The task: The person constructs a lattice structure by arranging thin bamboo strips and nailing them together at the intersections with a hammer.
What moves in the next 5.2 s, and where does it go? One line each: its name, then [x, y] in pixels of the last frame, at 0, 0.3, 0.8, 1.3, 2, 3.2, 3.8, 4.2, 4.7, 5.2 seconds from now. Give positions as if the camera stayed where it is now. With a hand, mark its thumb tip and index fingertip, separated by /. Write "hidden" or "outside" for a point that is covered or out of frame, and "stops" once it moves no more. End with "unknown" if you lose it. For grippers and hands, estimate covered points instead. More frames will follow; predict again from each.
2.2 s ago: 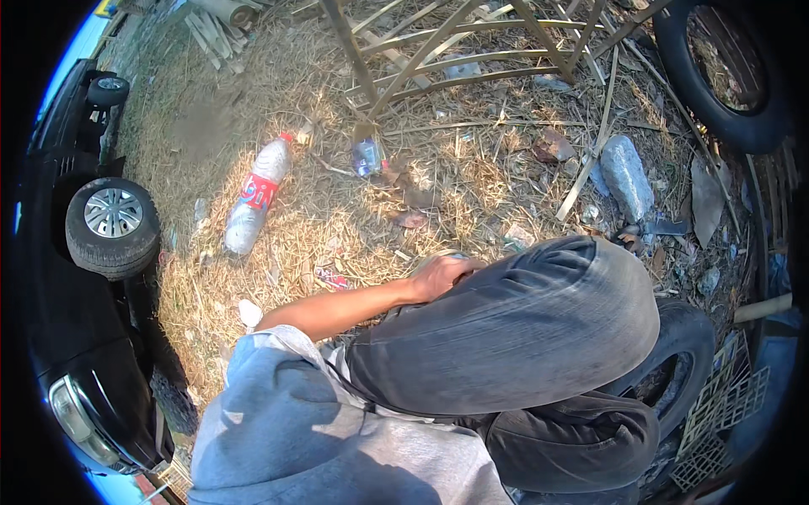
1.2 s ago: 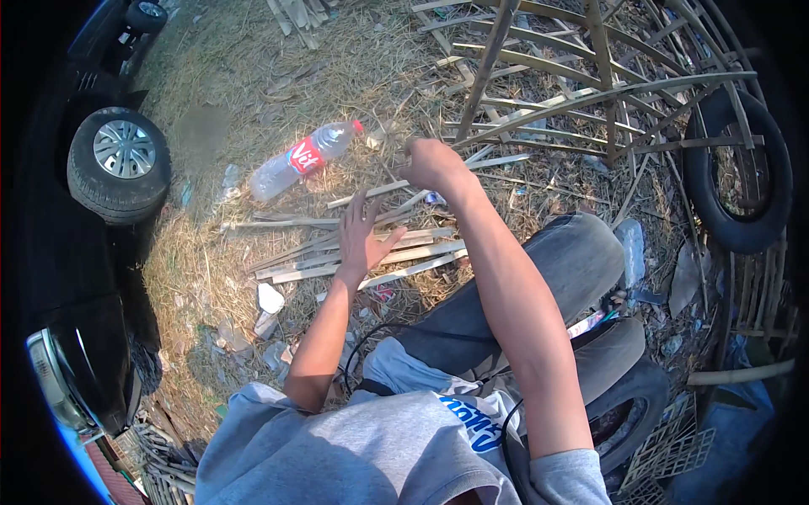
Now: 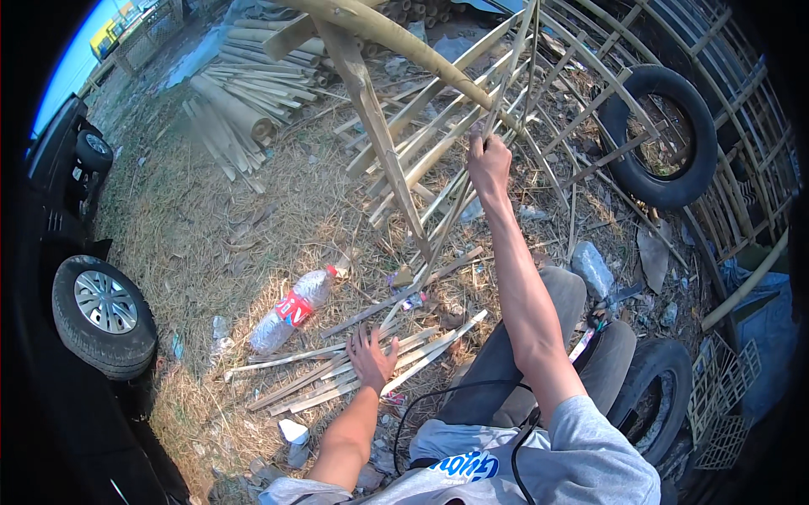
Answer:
cross-braced bamboo lattice panel: [449, 120] [396, 158] [440, 156] [443, 184] [566, 203] [535, 238] [544, 239] [532, 236] [489, 213] [539, 219]
left hand: [395, 340]/[374, 325] [394, 341]/[373, 325] [393, 339]/[372, 325] [386, 336]/[366, 323] [379, 335]/[360, 321] [374, 336]/[355, 328] [374, 339]/[358, 331] [376, 340]/[360, 331] [379, 339]/[363, 329] [377, 340]/[362, 337]
right hand: [476, 130]/[473, 152] [453, 163]/[464, 178] [460, 183]/[476, 186] [466, 187]/[486, 193] [598, 229]/[599, 244] [546, 272]/[548, 272] [535, 284]/[549, 285] [537, 272]/[542, 285] [495, 237]/[502, 253] [437, 344]/[438, 332]

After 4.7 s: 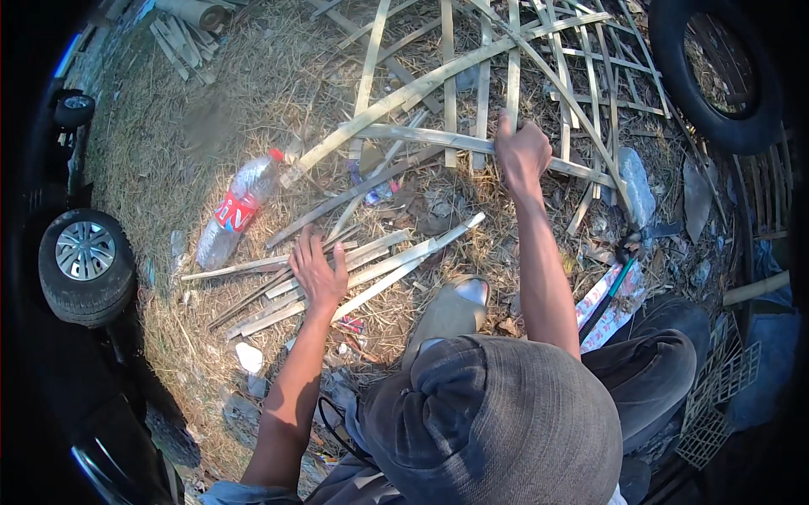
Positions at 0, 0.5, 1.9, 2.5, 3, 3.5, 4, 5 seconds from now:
cross-braced bamboo lattice panel: [480, 63] [526, 72] stops
single flat bamboo strip: hidden hidden [555, 76] [538, 75] [545, 72] [545, 69] [557, 77] [575, 111]
left hand: [337, 247]/[318, 234] [335, 248]/[319, 244] [564, 269]/[517, 196] [425, 199]/[448, 163] [494, 316]/[411, 191] [492, 294]/[405, 174] [500, 299]/[404, 175] [468, 157]/[475, 143]
right hand: [501, 114]/[511, 139] [410, 257]/[412, 241] [483, 143]/[476, 150] [479, 141]/[493, 141] [477, 140]/[492, 142] [476, 141]/[494, 140] [482, 140]/[492, 144] [555, 167]/[555, 165]

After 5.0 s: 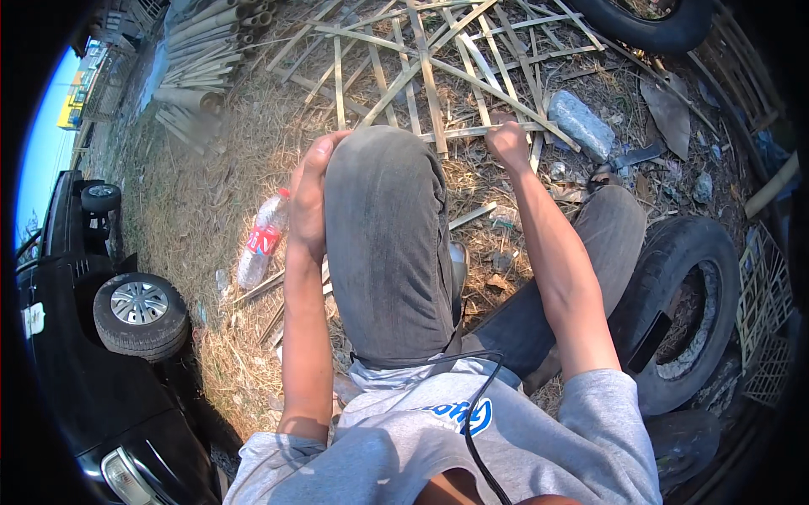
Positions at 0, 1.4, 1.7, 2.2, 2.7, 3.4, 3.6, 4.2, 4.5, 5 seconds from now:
green-handled claw hammer: hidden [583, 197] [583, 197] [595, 216] [603, 209] [621, 193] [621, 172] [634, 4] [507, 94] [437, 128]
small nail: hidden hidden [501, 198] [466, 175] [419, 133] hidden hidden hidden [428, 161] [424, 165]
left hand: [322, 142]/[349, 136] [489, 250]/[489, 232] [497, 199]/[498, 191] [461, 174]/[463, 174] [420, 134]/[420, 131] [416, 125]/[417, 123] [367, 114]/[371, 113] [446, 196]/[447, 194] [429, 169]/[430, 163] [420, 170]/[418, 163]
right hand: [485, 134]/[488, 133] [570, 224]/[572, 226] [503, 199]/[510, 197] [586, 227]/[603, 229] [598, 226]/[607, 242] [611, 206]/[626, 223] [612, 189]/[623, 204] outside/[600, 5] [495, 100]/[513, 117] [433, 145]/[442, 142]

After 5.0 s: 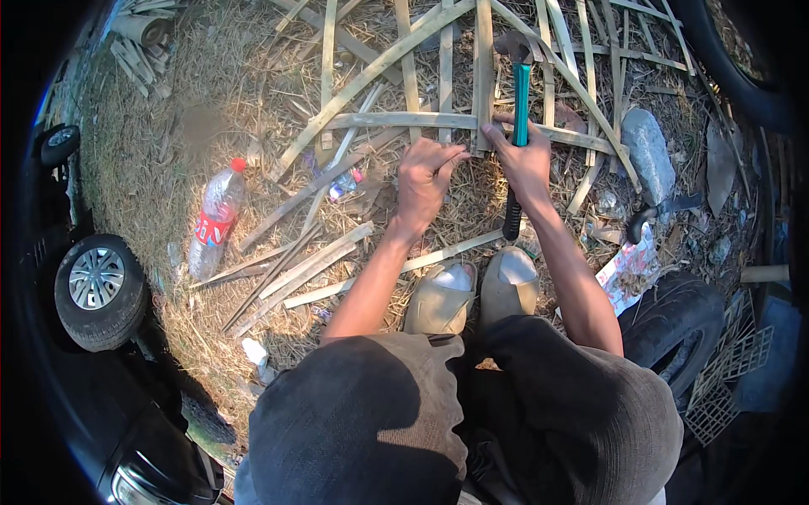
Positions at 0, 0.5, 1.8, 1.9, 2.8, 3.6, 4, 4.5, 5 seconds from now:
cross-braced bamboo lattice panel: [461, 32] [461, 32] [478, 40] [484, 39] [530, 13] [529, 34] [525, 34] [517, 38] [496, 45]
single flat bamboo strip: [485, 69] [485, 69] [475, 61] [485, 58] [481, 18] [472, 21] [468, 19] [477, 38] [494, 60]
green-handled claw hammer: [520, 126] [601, 153] [698, 200] [686, 215] [682, 190] [685, 220] [677, 224] [641, 174] [552, 156]
gray concrete block: [647, 154] [647, 154] [647, 154] [647, 154] [647, 154] [671, 169] [662, 163] [602, 131] [504, 126]
left hand: [462, 159]/[462, 149] [490, 139]/[489, 130] [463, 86]/[449, 77] [475, 79]/[460, 68] [457, 62]/[431, 55] [442, 34]/[427, 29] [443, 19]/[427, 14] [449, 9]/[444, 17] [476, 63]/[472, 70]
right hand: [488, 127]/[498, 121] [575, 135]/[573, 166] [690, 183]/[681, 178] [693, 189]/[683, 179] [668, 167]/[669, 179] [687, 172]/[675, 174] [676, 166]/[664, 180] [630, 141]/[614, 155] [502, 156]/[524, 164]

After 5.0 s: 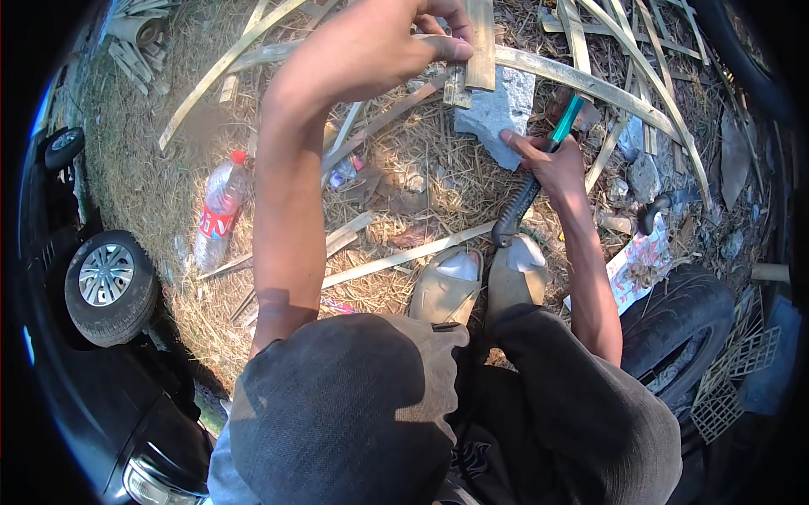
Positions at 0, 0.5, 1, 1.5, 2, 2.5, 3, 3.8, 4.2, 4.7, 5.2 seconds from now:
cross-braced bamboo lattice panel: [487, 25] [478, 19] [459, 19] outside stops
single flat bamboo strip: [480, 40] [510, 55] [503, 55] [503, 55] [500, 13] outside outside outside outside [493, 16] [491, 33]
green-handled claw hammer: [554, 141] [580, 173] [609, 247] [560, 252] [544, 244] stops
small nail: hidden hidden hidden hidden hidden hidden hidden [479, 125] [479, 115] [479, 100] [498, 77]
left hand: [462, 46]/[459, 53] [488, 80]/[476, 71] [478, 89]/[479, 80] [465, 72]/[464, 59] [408, 111]/[402, 99] [472, 135]/[472, 124] [470, 130]/[474, 122] [469, 128]/[473, 119] [471, 129]/[472, 118] [467, 107]/[465, 94] [488, 81]/[492, 73]
right hand: [502, 141]/[526, 149] [551, 173]/[560, 176] [599, 266]/[606, 257] [558, 260]/[573, 262] [500, 114]/[519, 81] [478, 86]/[505, 67] [484, 96]/[508, 76] [472, 56]/[496, 66] [478, 57]/[504, 68] [478, 52]/[503, 67] [475, 51]/[499, 69]

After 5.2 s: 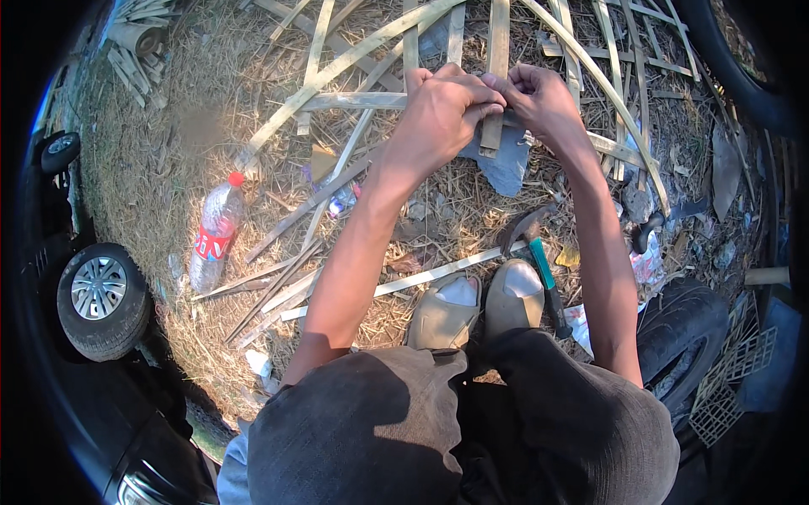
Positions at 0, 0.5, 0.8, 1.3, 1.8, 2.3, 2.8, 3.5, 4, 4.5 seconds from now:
single flat bamboo strip: [498, 61] [495, 66] [495, 71] [492, 86] [489, 105] [497, 98] [492, 18] [495, 36] [496, 30] [488, 42]
green-handled claw hammer: [544, 268] [544, 268] [544, 268] [544, 268] [544, 268] [544, 268] [549, 266] [561, 265] [587, 213] [569, 201]
right hand: [482, 79]/[503, 96] [488, 75]/[500, 95] [487, 73]/[500, 95] [486, 71]/[503, 93] [498, 67]/[502, 88] [559, 256]/[571, 256] [541, 314]/[545, 295] [570, 297]/[582, 288] [597, 238]/[570, 278] [581, 231]/[558, 271]

